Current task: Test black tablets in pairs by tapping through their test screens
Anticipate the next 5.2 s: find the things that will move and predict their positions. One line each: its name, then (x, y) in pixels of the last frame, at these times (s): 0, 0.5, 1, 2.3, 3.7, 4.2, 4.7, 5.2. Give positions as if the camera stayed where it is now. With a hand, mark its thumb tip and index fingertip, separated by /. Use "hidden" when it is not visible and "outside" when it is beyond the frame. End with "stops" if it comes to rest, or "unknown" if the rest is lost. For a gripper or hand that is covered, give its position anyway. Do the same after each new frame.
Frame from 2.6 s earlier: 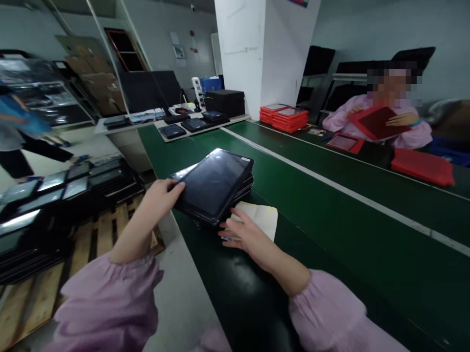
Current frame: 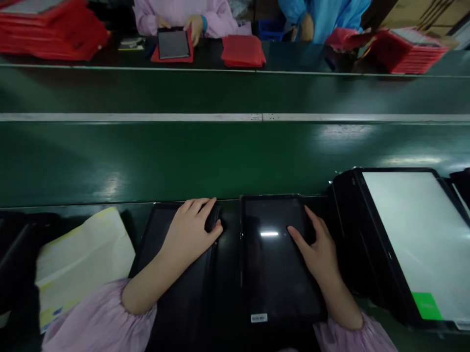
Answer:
black tablet: (279, 258) (278, 257) (272, 257) (271, 231) stops
black tablet: (176, 274) (180, 272) (176, 271) (198, 248) stops
left hand: (215, 214)/(215, 197) (208, 212)/(206, 196) (135, 286)/(132, 260) (176, 227)/(154, 196) (175, 238)/(171, 216) (175, 261)/(163, 227) (186, 272)/(158, 239) (173, 284)/(160, 246)
right hand: (290, 223)/(300, 206) (292, 225)/(298, 206) (301, 249)/(300, 222) (265, 204)/(266, 190) (288, 247)/(272, 253) (286, 281)/(274, 287) outside unknown

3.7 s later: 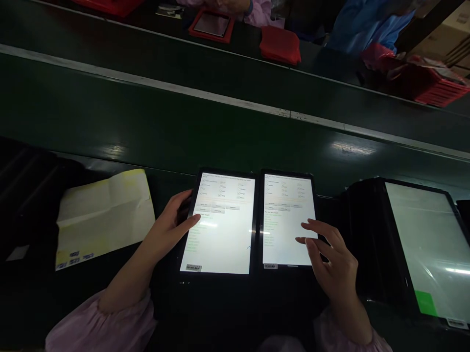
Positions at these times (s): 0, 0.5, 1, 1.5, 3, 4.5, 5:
left hand: (200, 210)/(193, 191) (195, 232)/(182, 199) (203, 244)/(176, 210) (190, 252)/(178, 216) (188, 253)/(185, 219) unknown
right hand: (307, 237)/(291, 239) (302, 265)/(288, 269) outside unknown

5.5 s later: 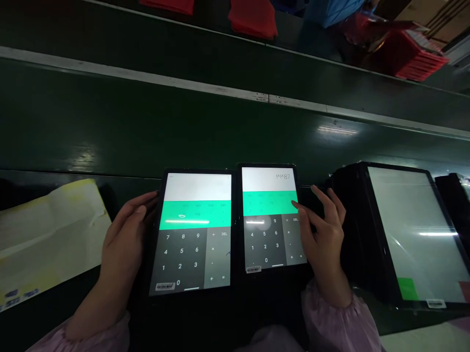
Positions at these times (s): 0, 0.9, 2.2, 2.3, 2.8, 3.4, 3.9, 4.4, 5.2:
left hand: (149, 202)/(155, 194) (153, 201)/(158, 187) (172, 225)/(164, 185) (169, 226)/(163, 186) (163, 226)/(165, 186) (161, 224)/(163, 186) (161, 224)/(164, 186) (159, 221)/(164, 185) (164, 186)/(165, 165)
right hand: (301, 208)/(289, 203) (252, 217)/(239, 213) (215, 221)/(206, 221) (227, 212)/(220, 215) (221, 215)/(215, 216) (232, 217)/(224, 226) (227, 218)/(223, 228) (217, 218)/(210, 211) (276, 188)/(264, 180)

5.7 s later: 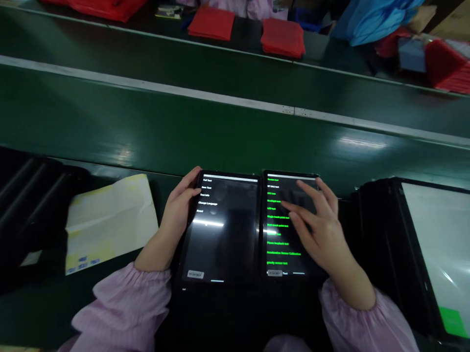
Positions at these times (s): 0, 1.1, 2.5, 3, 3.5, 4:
right hand: (289, 212)/(277, 203) (294, 206)/(284, 194) (268, 226)/(256, 214) (302, 205)/(291, 198) (293, 200)/(287, 189) (311, 204)/(298, 195)

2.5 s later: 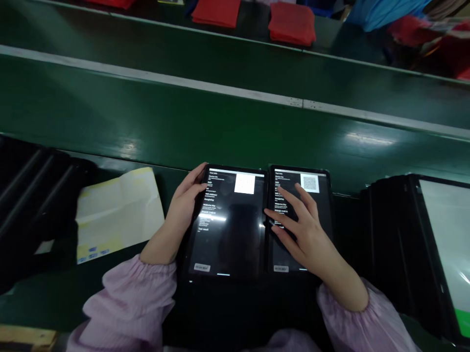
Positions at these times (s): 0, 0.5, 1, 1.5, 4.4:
left hand: (208, 182)/(207, 163) (208, 184)/(207, 162) (208, 180)/(208, 162) (209, 176)/(208, 159) outside
right hand: (275, 223)/(263, 210) (311, 202)/(300, 195) (302, 196)/(296, 185) (322, 201)/(307, 192) unknown

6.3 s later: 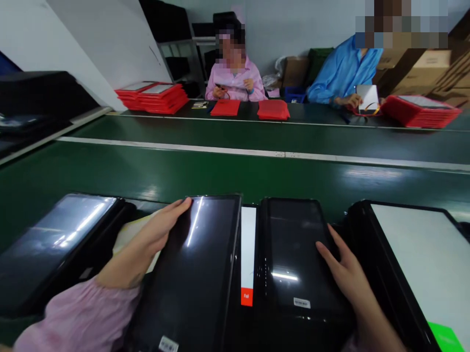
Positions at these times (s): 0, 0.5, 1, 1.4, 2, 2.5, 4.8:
black tablet: (303, 258) (297, 259) (294, 260) (294, 258) (293, 257) (296, 257) (293, 249)
right hand: (316, 237)/(318, 223) (314, 242)/(318, 222) (312, 237)/(317, 218) (307, 226)/(313, 213) (327, 231)/(311, 217) (328, 231)/(313, 215) (334, 278)/(318, 265)

